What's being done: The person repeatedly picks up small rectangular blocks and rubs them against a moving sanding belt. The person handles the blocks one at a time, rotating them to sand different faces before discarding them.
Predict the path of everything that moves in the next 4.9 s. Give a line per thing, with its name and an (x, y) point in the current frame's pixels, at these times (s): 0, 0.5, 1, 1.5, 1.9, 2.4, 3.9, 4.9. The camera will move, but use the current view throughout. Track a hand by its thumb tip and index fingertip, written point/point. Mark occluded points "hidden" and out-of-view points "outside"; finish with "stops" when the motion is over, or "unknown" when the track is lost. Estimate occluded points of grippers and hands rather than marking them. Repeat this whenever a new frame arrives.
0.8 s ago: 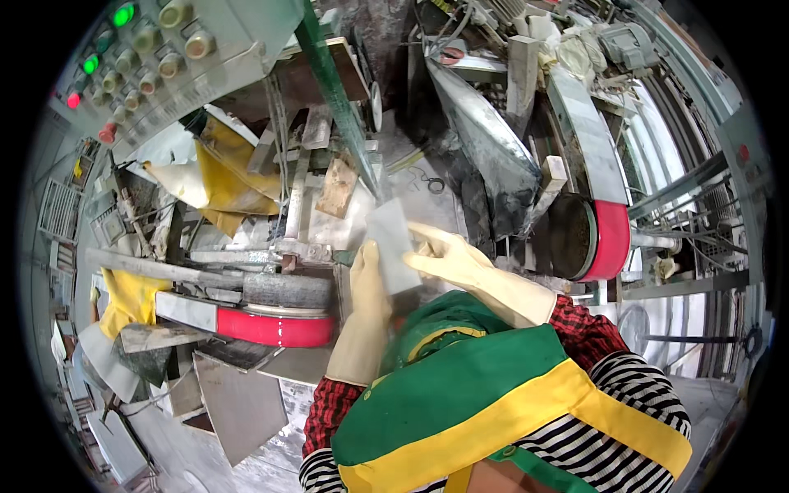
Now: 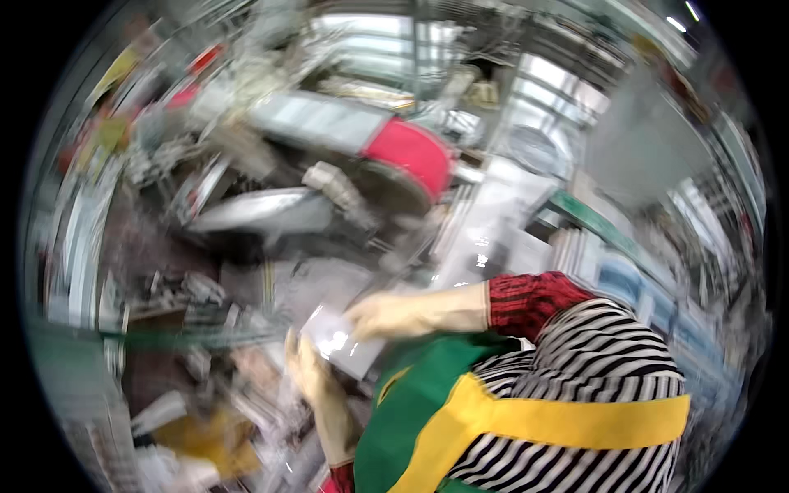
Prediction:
gray rectangular block: (341, 341) (588, 269) (569, 251) hidden hidden hidden hidden hidden
gray rectangular block: hidden (638, 309) (634, 304) (585, 247) hidden hidden hidden hidden
left hand: (308, 344)/(301, 331) (288, 427)/(270, 428) (291, 431)/(270, 435) outside outside outside outside outside
right hand: (357, 339)/(346, 329) (592, 271)/(599, 257) (641, 311)/(647, 301) (588, 255)/(595, 240) (310, 362)/(289, 365) unknown

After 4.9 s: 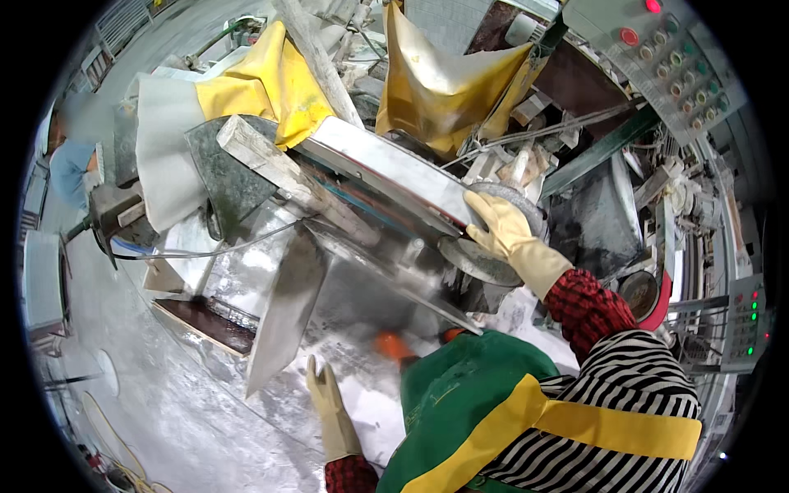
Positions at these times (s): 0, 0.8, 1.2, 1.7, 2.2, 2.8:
thin gray rectangular block: hidden hidden (431, 256) (380, 333) (318, 397) hidden
pale gray rectangular block: hidden hidden (572, 489) (572, 489) (573, 481) outside
left hand: (329, 366)/(312, 356) (355, 311)/(346, 295) (412, 249)/(433, 272) (396, 337)/(397, 348) (314, 390)/(317, 382) (557, 459)/(557, 441)
right hand: (474, 229)/(473, 196) (467, 236)/(468, 213) (435, 292)/(454, 272) (560, 465)/(570, 470) (567, 475)/(570, 483) outside

